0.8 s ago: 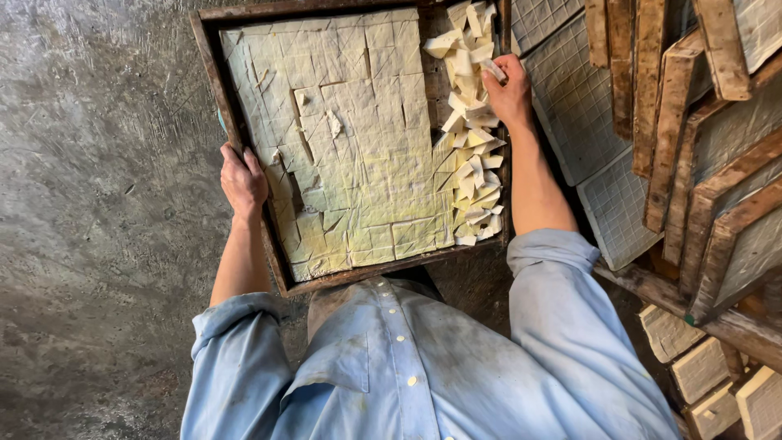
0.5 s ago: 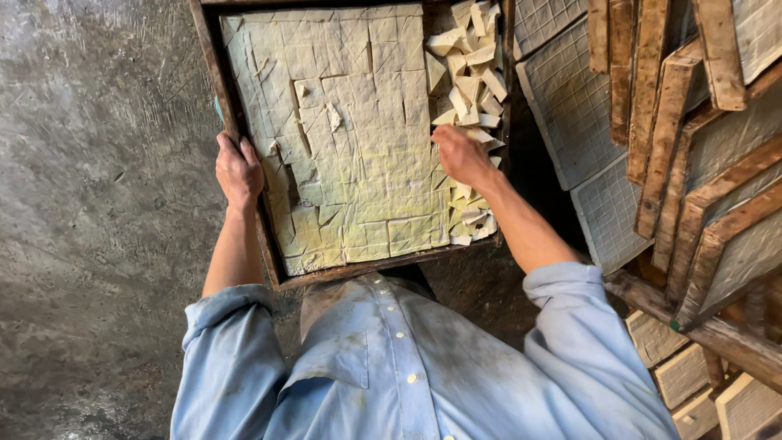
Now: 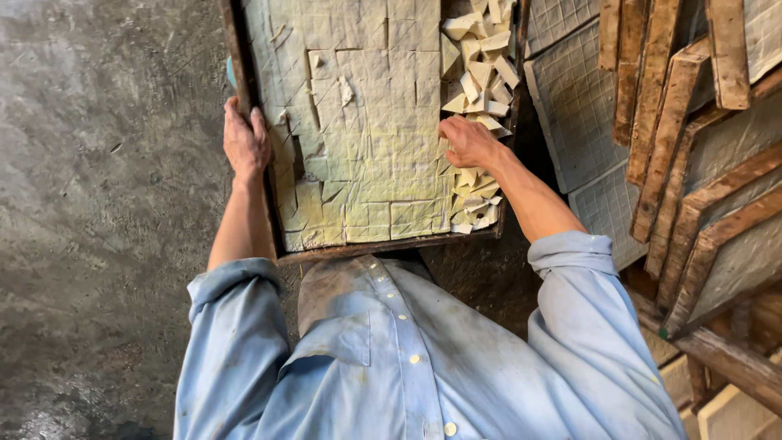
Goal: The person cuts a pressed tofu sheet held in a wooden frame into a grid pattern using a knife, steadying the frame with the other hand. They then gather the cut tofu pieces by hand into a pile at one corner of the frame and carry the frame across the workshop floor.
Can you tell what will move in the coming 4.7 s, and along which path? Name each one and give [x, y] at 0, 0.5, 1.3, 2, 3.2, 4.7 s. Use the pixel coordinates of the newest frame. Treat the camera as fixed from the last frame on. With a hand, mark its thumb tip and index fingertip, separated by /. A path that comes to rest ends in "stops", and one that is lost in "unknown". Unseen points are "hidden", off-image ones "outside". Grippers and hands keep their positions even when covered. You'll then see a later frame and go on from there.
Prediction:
left hand: [255, 110]/[236, 98] [290, 299]/[269, 301] [346, 325]/[328, 325] [350, 331]/[337, 333] [360, 323]/[351, 323] [361, 319]/[353, 319]
right hand: [452, 153]/[447, 137] [450, 163]/[442, 147] [458, 160]/[447, 150] [454, 169]/[449, 164] [451, 182]/[438, 175] [449, 170]/[454, 147]

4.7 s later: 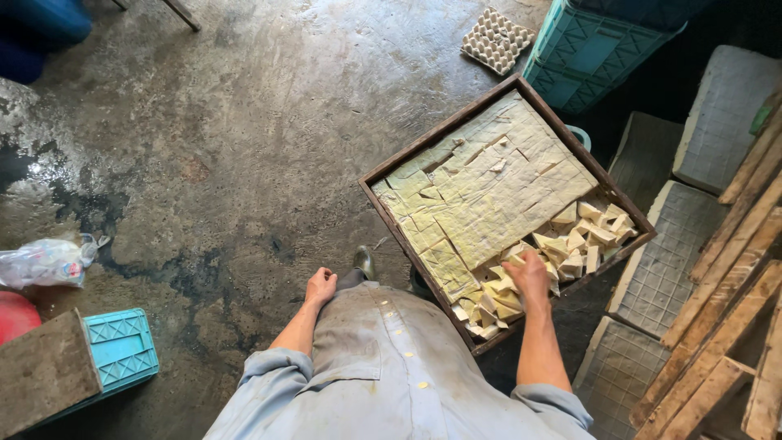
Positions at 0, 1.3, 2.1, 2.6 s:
small bunch of cut tofu pieces: hidden [461, 284] [507, 271] hidden
right hand: [499, 264]/[517, 258] [446, 284]/[463, 271] [495, 279]/[507, 273] [451, 288]/[463, 274]

